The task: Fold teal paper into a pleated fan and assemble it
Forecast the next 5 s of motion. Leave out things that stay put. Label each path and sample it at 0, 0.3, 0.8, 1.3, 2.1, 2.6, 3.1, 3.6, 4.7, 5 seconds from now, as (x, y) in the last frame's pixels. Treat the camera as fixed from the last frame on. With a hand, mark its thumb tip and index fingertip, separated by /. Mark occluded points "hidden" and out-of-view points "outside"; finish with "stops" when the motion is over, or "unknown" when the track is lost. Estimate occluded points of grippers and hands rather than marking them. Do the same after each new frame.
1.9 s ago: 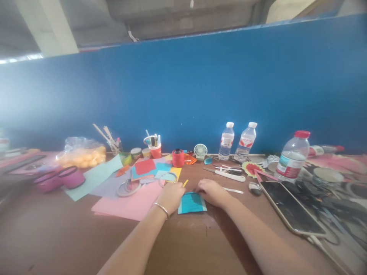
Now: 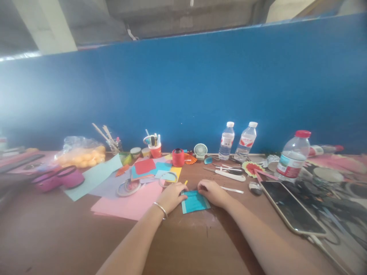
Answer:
teal pleated paper: (195, 202) (194, 200) (193, 201) (193, 202) (192, 203) (192, 202) (192, 202) (192, 202) (193, 204) (192, 193)
left hand: (187, 197)/(188, 193) (185, 194)/(187, 193) (184, 194)/(185, 194) (186, 197)/(185, 196) (184, 194)/(184, 195) (183, 194)/(184, 197) (184, 200)/(185, 198) (184, 199)/(185, 198) (182, 200)/(185, 196) (184, 189)/(185, 186)
right hand: (201, 191)/(200, 192) (202, 191)/(200, 192) (200, 193)/(198, 194) (199, 197)/(197, 195) (201, 196)/(199, 196) (199, 192)/(199, 196) (201, 198)/(200, 197) (200, 199)/(200, 197) (204, 198)/(200, 196) (203, 190)/(197, 186)

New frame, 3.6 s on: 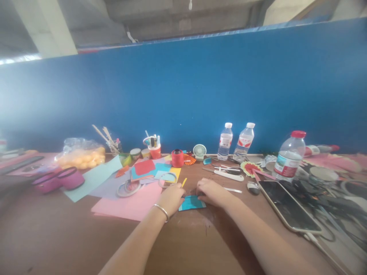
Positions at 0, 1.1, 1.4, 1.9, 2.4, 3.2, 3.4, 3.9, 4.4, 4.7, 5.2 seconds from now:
teal pleated paper: (192, 202) (192, 204) (191, 194) (191, 189) (190, 189) (191, 193) (190, 198) (193, 194) stops
left hand: (184, 199)/(185, 198) (182, 200)/(184, 196) (183, 190)/(184, 186) (184, 186)/(185, 179) (183, 185)/(184, 183) (183, 189)/(183, 191) (183, 193)/(183, 195) (185, 188)/(187, 190) (187, 187)/(187, 190) (187, 191)/(188, 191) (186, 191)/(187, 190)
right hand: (200, 199)/(199, 197) (203, 198)/(199, 196) (202, 190)/(196, 186) (198, 186)/(194, 180) (198, 187)/(194, 181) (197, 187)/(197, 188) (199, 192)/(196, 193) (199, 188)/(197, 190) (200, 188)/(196, 189) (200, 191)/(197, 190) (201, 192)/(199, 190)

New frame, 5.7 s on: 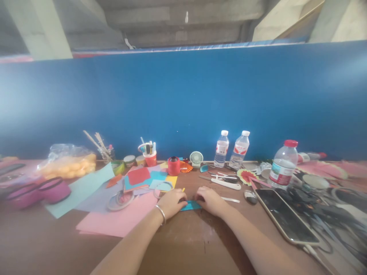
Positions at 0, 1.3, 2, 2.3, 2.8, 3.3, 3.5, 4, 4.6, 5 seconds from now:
teal pleated paper: (192, 205) (191, 203) (190, 204) (191, 204) (190, 204) (192, 205) (192, 203) (190, 198) (189, 195) (190, 189)
left hand: (186, 203)/(187, 202) (185, 204)/(186, 203) (179, 203)/(186, 203) (180, 204)/(185, 206) (182, 206)/(184, 204) (191, 206)/(190, 203) (193, 206)/(192, 203) (188, 201)/(190, 200) (189, 206)/(189, 190) (184, 189)/(185, 186)
right hand: (200, 201)/(197, 202) (199, 203)/(197, 201) (200, 201)/(197, 202) (202, 202)/(197, 207) (200, 205)/(198, 204) (200, 204)/(198, 203) (200, 202)/(198, 201) (198, 197)/(194, 195) (202, 192)/(200, 193) (200, 191)/(199, 192)

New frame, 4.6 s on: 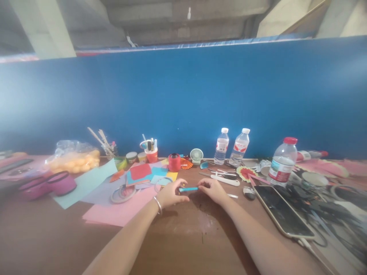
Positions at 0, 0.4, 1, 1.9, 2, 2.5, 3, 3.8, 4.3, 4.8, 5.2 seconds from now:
teal pleated paper: (189, 189) (190, 184) (187, 184) (186, 184) (186, 184) (188, 187) (187, 190) (188, 189) (189, 185) (189, 181) (190, 187)
left hand: (188, 200)/(188, 185) (184, 184)/(185, 181) (182, 181)/(182, 179) (179, 182)/(178, 181) (179, 184)/(179, 183) (182, 187)/(181, 184) (192, 199)/(192, 184) (183, 188)/(183, 189) (179, 185)/(180, 186) (172, 176)/(178, 172) (186, 187)/(188, 187)
right hand: (201, 187)/(199, 188) (199, 186)/(198, 187) (196, 187)/(194, 187) (197, 187)/(193, 186) (197, 187)/(193, 187) (197, 191)/(192, 184) (192, 191)/(191, 190) (194, 188)/(194, 189) (199, 186)/(197, 185) (203, 182)/(201, 184) (197, 188)/(197, 190)

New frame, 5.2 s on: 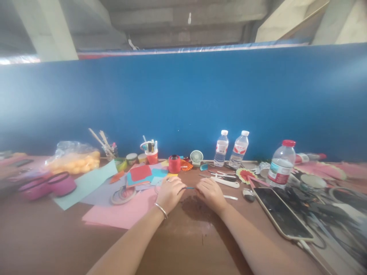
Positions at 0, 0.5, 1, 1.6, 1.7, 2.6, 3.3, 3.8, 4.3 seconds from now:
teal pleated paper: (190, 188) (189, 190) (189, 192) (189, 190) (190, 191) (189, 190) (191, 197) (189, 194) (185, 183)
left hand: (186, 188)/(188, 188) (190, 193)/(190, 190) (192, 198)/(190, 188) (184, 191)/(186, 189) (185, 193)/(186, 187) (185, 192)/(186, 190) (191, 193)/(189, 190) (186, 189)/(185, 188) (181, 182)/(180, 180)
right hand: (197, 189)/(197, 191) (195, 190)/(193, 191) (196, 190)/(196, 193) (198, 188)/(197, 190) (198, 189)/(197, 190) (197, 189)/(195, 191) (194, 190)/(193, 190) (193, 193)/(192, 186) (193, 186)/(195, 175)

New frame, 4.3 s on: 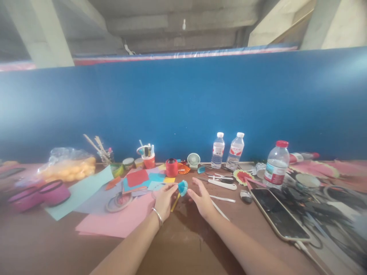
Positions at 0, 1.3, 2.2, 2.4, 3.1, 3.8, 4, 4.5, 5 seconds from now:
left hand: (178, 186)/(178, 185) (185, 191)/(186, 189) (187, 194)/(188, 193) (188, 194)/(188, 194) (186, 193)/(188, 191) (187, 194)/(189, 192) (187, 194)/(188, 192) (188, 195)/(189, 197) (188, 196)/(188, 198)
right hand: (190, 190)/(192, 179) (189, 191)/(188, 192) (189, 191)/(192, 196) (190, 191)/(192, 196) (189, 192)/(188, 194) (189, 193)/(187, 194) (189, 193)/(187, 195) (190, 191)/(190, 191) (190, 192)/(189, 191)

